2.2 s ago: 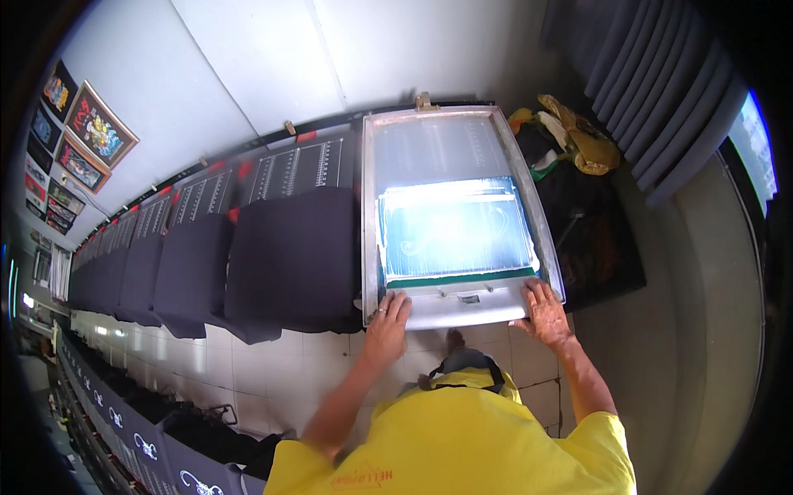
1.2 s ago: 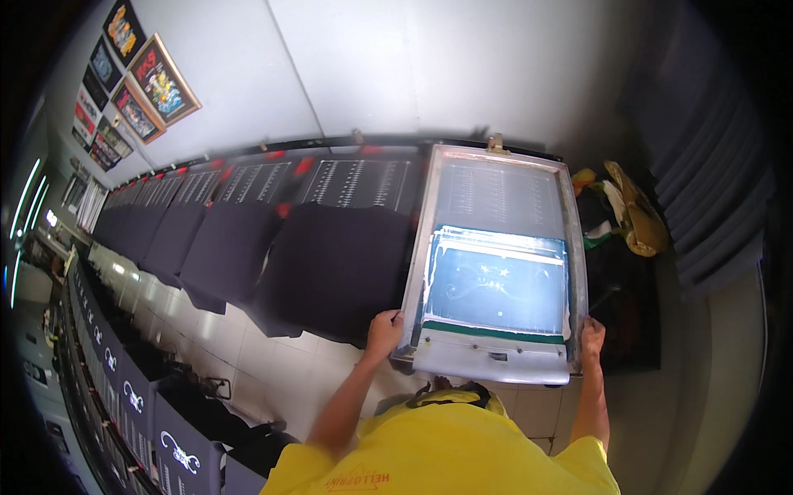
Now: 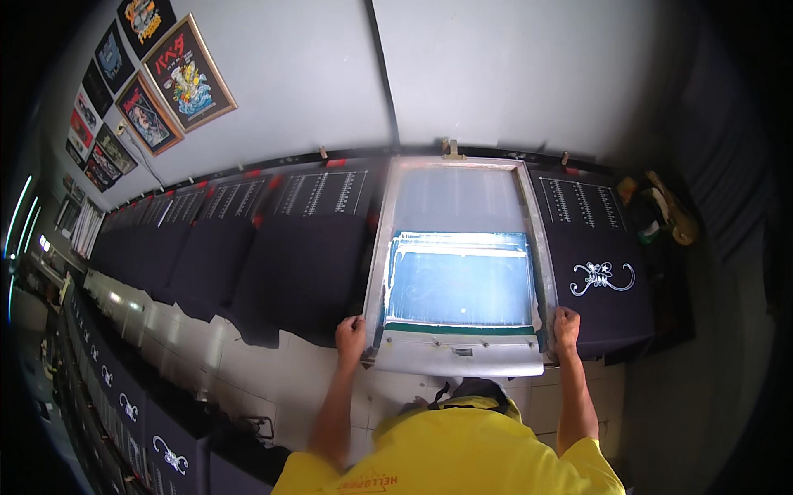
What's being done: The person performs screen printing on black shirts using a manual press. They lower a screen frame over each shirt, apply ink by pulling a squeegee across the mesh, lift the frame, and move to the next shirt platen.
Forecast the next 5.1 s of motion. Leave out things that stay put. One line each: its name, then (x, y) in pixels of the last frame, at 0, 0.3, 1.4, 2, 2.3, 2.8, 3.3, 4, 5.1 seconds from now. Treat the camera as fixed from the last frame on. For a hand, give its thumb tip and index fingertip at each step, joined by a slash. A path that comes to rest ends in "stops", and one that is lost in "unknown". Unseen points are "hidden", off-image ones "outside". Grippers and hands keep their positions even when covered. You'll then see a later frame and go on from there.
aluminium screen printing frame: (460, 252) (459, 245) (453, 239) (444, 245) (448, 242) (447, 237) (446, 238) (441, 244) (450, 239)
metal squeegee with green blade: (460, 351) (457, 341) (450, 332) (439, 322) (443, 310) (450, 246) (450, 224) (436, 320) (448, 328)
left hand: (361, 317)/(360, 317) (360, 304)/(359, 306) (359, 296)/(356, 298) (429, 354)/(440, 364) (431, 347)/(444, 356) (440, 344)/(444, 361) (438, 347)/(437, 364) (440, 353)/(438, 362) (349, 306)/(352, 305)
right hand: (559, 309)/(556, 315) (555, 301)/(552, 306) (545, 293)/(545, 295) (469, 339)/(462, 321) (466, 320)/(466, 308) (473, 255)/(472, 240) (470, 229)/(467, 218) (468, 333)/(463, 315) (541, 307)/(546, 295)

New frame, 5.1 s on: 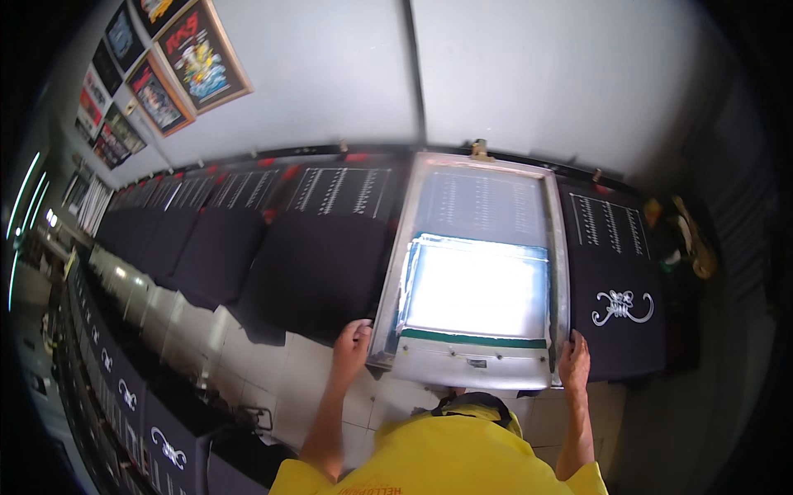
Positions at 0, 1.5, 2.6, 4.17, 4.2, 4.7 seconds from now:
metal squeegee with green blade: (473, 363) (478, 357) (481, 313) (479, 318) (479, 312) (487, 252)
left hand: (370, 332)/(373, 329) (403, 365)/(422, 345) (416, 309)/(426, 299) (412, 314)/(422, 304) (413, 308)/(423, 298) (426, 246)/(433, 241)
right hand: (567, 345)/(574, 332) (538, 384)/(534, 350) (543, 330)/(538, 315) (541, 334)/(537, 319) (541, 329)/(537, 314) (544, 264)/(542, 257)

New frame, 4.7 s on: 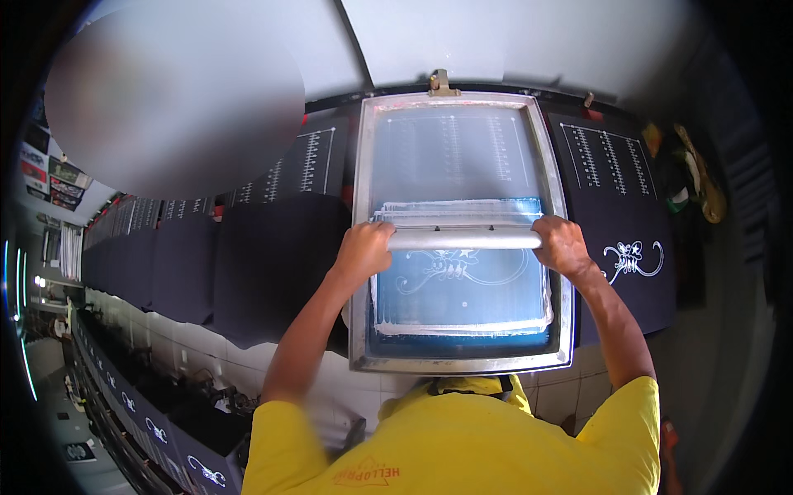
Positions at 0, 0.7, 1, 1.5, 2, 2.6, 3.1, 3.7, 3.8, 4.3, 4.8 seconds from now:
aluminium screen printing frame: (458, 220) (458, 220) (458, 220) (458, 220) (457, 224) (461, 217) (460, 220) (305, 243) (289, 242) (276, 233) (276, 228)
metal squeegee with green blade: (462, 238) (466, 352) (449, 389) (453, 420) (457, 379) (464, 369) (447, 392) (262, 385) (246, 378) (227, 352) (227, 345)
left hand: (380, 245)/(388, 235) (374, 356)/(384, 342) (377, 400)/(380, 386) (397, 438)/(389, 409) (341, 362)/(340, 351) (348, 338)/(346, 334) (324, 350)/(327, 347) (196, 343)/(201, 341) (187, 339)/(192, 337) (175, 317)/(181, 316) (179, 309)/(184, 308)
right hand: (540, 242)/(538, 233) (549, 357)/(546, 342) (525, 400)/(524, 384) (527, 426)/(544, 404) (578, 335)/(578, 324) (580, 312)/(578, 307) (572, 335)/(570, 328) (356, 358)/(365, 349) (326, 354)/(335, 345) (293, 334)/(303, 325) (294, 322)/(302, 313)

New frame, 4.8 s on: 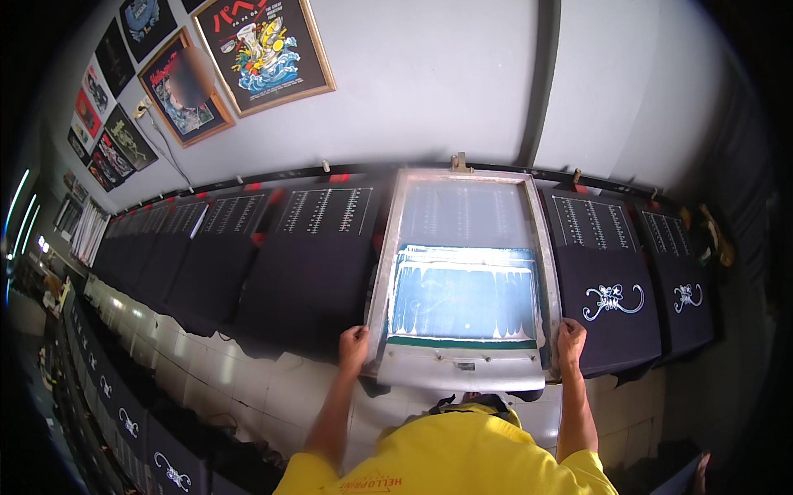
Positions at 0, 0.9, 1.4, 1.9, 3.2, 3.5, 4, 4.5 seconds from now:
metal squeegee with green blade: (462, 366) (460, 363) (447, 356) (465, 327) (463, 287) (456, 345) (462, 359) (469, 360)
left hand: (366, 327)/(366, 329) (364, 325)/(361, 324) (438, 391)/(448, 398) (445, 376)/(458, 389) (451, 382)/(454, 395) (450, 380)/(447, 394) (452, 391)/(455, 392) (366, 335)/(366, 332)
right hand: (563, 324)/(563, 319) (556, 321)/(560, 314) (482, 376)/(472, 356) (490, 337)/(490, 325) (486, 295)/(484, 284) (482, 359)/(481, 346) (471, 386)/(479, 357) (560, 337)/(563, 327)

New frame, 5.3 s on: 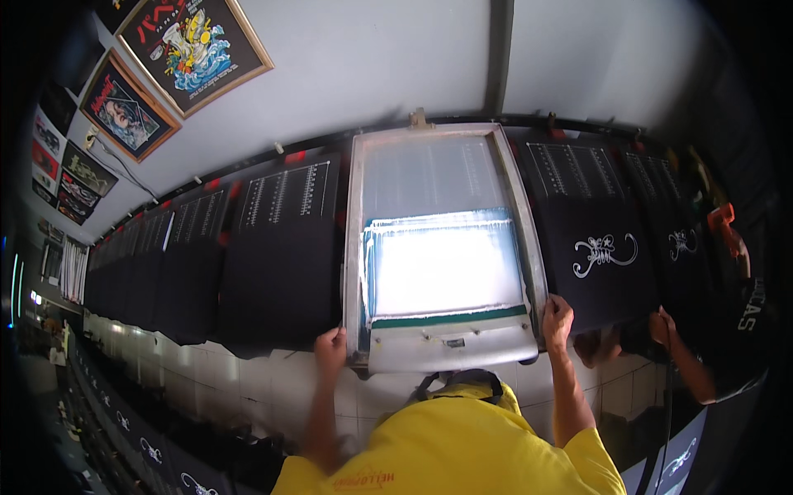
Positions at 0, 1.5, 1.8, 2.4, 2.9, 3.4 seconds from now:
metal squeegee with green blade: (452, 343) (442, 335) (438, 283) (436, 237) (444, 319) (437, 263)
left hand: (345, 330)/(341, 332) (372, 337)/(377, 329) (372, 286)/(377, 279) (367, 244)/(374, 235) (371, 329)/(380, 316) (372, 271)/(377, 264)
right hand: (550, 299)/(549, 295) (515, 337)/(508, 324) (507, 286)/(502, 274) (506, 238)/(504, 232) (516, 320)/(511, 309) (505, 268)/(498, 252)

